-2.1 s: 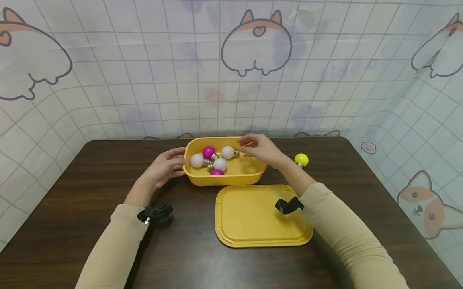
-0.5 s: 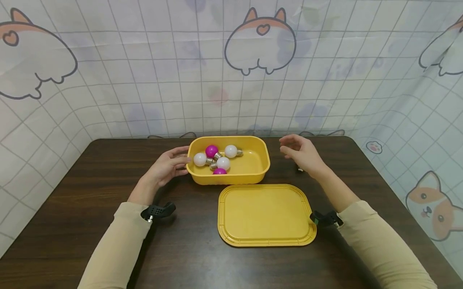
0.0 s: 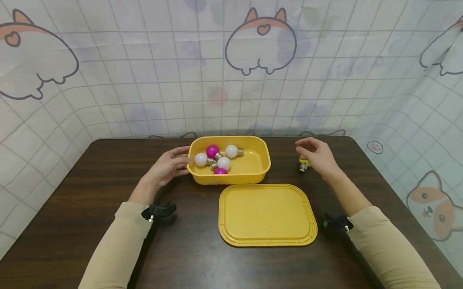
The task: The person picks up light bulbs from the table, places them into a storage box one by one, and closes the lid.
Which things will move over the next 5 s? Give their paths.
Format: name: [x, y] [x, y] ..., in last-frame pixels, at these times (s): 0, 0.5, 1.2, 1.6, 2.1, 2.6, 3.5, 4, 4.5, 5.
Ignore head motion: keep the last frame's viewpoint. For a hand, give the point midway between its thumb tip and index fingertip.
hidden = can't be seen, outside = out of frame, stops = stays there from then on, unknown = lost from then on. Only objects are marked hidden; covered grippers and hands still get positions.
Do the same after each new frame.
yellow light bulb: [305, 164] [305, 164] [307, 162] [306, 161] [305, 161] [303, 158] [294, 150] [282, 148] [270, 147] [258, 148]
right hand: [293, 145] [307, 147] [304, 154] [302, 156] [301, 156] [299, 154] [291, 146] [280, 144] [268, 143] [256, 145]

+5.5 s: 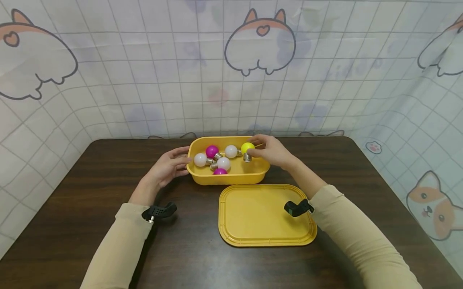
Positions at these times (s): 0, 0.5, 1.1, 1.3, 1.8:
yellow light bulb: [247, 151] [241, 154] [237, 162] stops

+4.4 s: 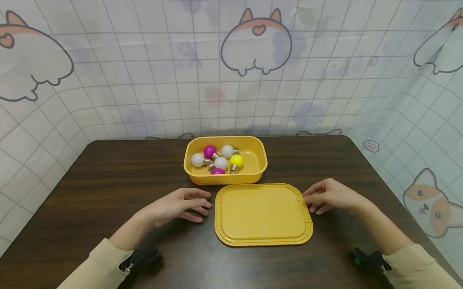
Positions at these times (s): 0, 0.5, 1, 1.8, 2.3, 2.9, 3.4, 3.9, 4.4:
yellow plastic lid: [263, 214] [260, 214] [260, 214] [263, 212] [269, 211] [272, 197] [269, 185] [267, 174] [268, 167]
left hand: [209, 197] [211, 197] [214, 199] [218, 201] [223, 200] [224, 186] [222, 181] [222, 174] [220, 173]
right hand: [300, 196] [298, 196] [296, 195] [298, 194] [303, 192] [307, 180] [305, 170] [306, 163] [310, 155]

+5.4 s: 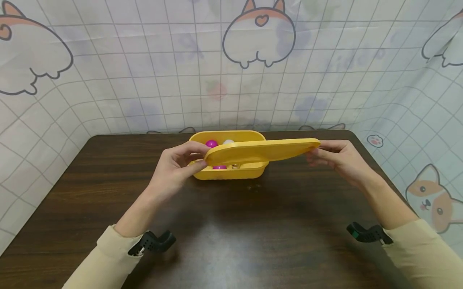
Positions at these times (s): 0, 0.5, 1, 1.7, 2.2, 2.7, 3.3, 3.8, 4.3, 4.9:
yellow plastic lid: [262, 152] [256, 155] [257, 162] [254, 167] [254, 167] [251, 161] [246, 159] [243, 157] [238, 153] [230, 149]
left hand: [210, 158] [206, 159] [207, 165] [206, 171] [206, 170] [202, 157] [200, 157] [197, 154] [195, 151] [191, 147]
right hand: [305, 149] [299, 148] [294, 153] [293, 161] [292, 160] [291, 156] [284, 155] [282, 151] [276, 146] [268, 143]

